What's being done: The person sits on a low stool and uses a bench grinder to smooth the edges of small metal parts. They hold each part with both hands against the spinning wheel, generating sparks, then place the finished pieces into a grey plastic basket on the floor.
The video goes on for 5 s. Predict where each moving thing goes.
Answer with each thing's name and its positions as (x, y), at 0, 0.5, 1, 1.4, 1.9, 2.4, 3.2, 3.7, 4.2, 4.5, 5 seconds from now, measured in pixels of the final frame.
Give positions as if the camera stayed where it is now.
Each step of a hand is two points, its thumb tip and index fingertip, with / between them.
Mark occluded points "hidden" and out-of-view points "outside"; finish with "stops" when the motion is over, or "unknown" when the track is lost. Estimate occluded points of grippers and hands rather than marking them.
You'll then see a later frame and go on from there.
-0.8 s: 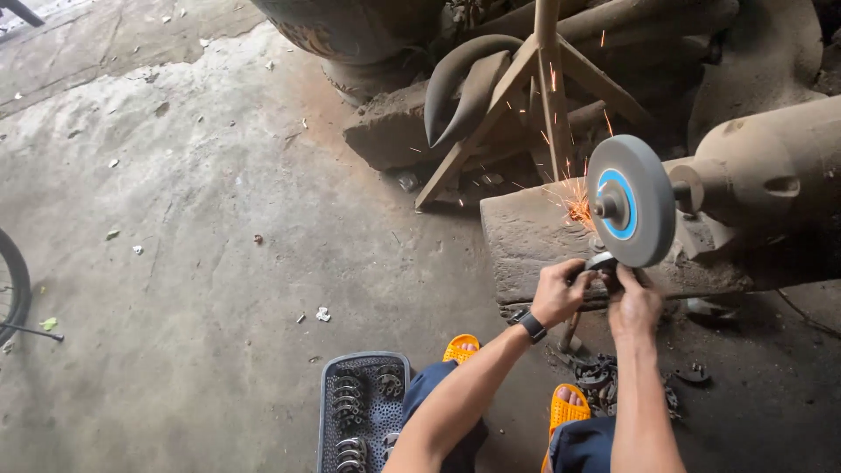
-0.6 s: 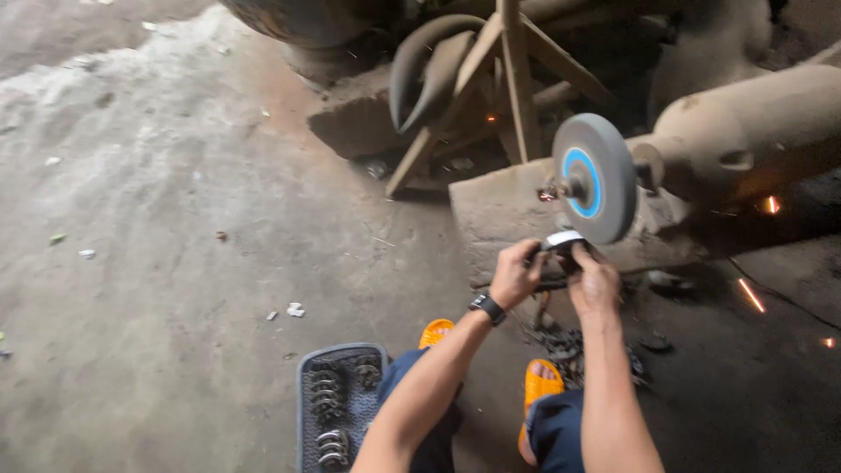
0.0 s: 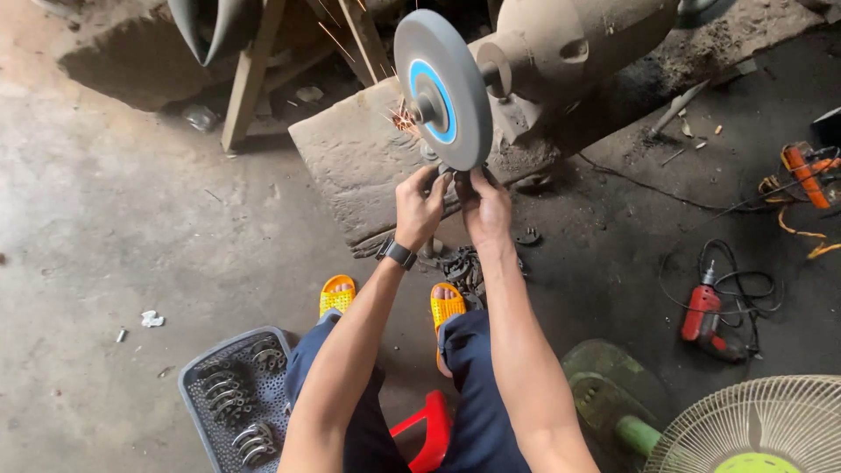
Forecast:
curved metal part: (456, 173) (446, 170) (426, 168) (431, 172) (429, 166) (428, 164) (445, 169) (445, 169) (434, 171) (410, 173) (450, 175)
left hand: (445, 172)/(445, 168) (445, 171)/(442, 165) (419, 183)/(418, 177) (416, 184)/(414, 174) (421, 174)/(420, 173) (424, 170)/(420, 168) (440, 169)/(437, 170) (443, 174)/(441, 171) (432, 179)/(430, 176) (397, 189)/(394, 181) (440, 177)/(439, 171)
right hand: (472, 161)/(470, 159) (469, 160)/(466, 157) (444, 164)/(442, 162) (444, 170)/(442, 168) (448, 163)/(448, 160) (448, 160)/(447, 160) (467, 162)/(463, 161) (466, 160)/(464, 159) (454, 160)/(454, 159) (425, 173)/(423, 170) (466, 167)/(465, 167)

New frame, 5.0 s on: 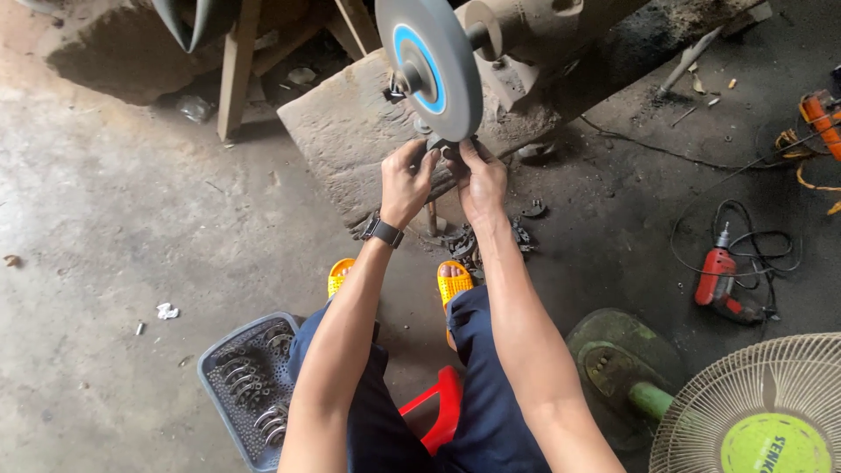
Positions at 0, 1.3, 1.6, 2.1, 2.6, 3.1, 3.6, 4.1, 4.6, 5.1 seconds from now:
curved metal part: (443, 147) (422, 146) (419, 145) (425, 141) (409, 146) (418, 140) (423, 144) (405, 150) (459, 149) (440, 150)
left hand: (432, 150)/(430, 143) (412, 164)/(409, 155) (412, 163)/(413, 158) (419, 152)/(418, 150) (397, 169)/(395, 157) (408, 162)/(409, 154) (414, 156)/(416, 150) (393, 167)/(390, 155) (450, 151)/(450, 157) (433, 160)/(434, 154)
right hand: (460, 138)/(458, 138) (438, 145)/(436, 144) (434, 139)/(433, 139) (444, 135)/(443, 134) (421, 146)/(421, 145) (430, 138)/(429, 140) (441, 140)/(440, 144) (422, 152)/(422, 149) (478, 151)/(474, 155) (456, 143)/(454, 144)

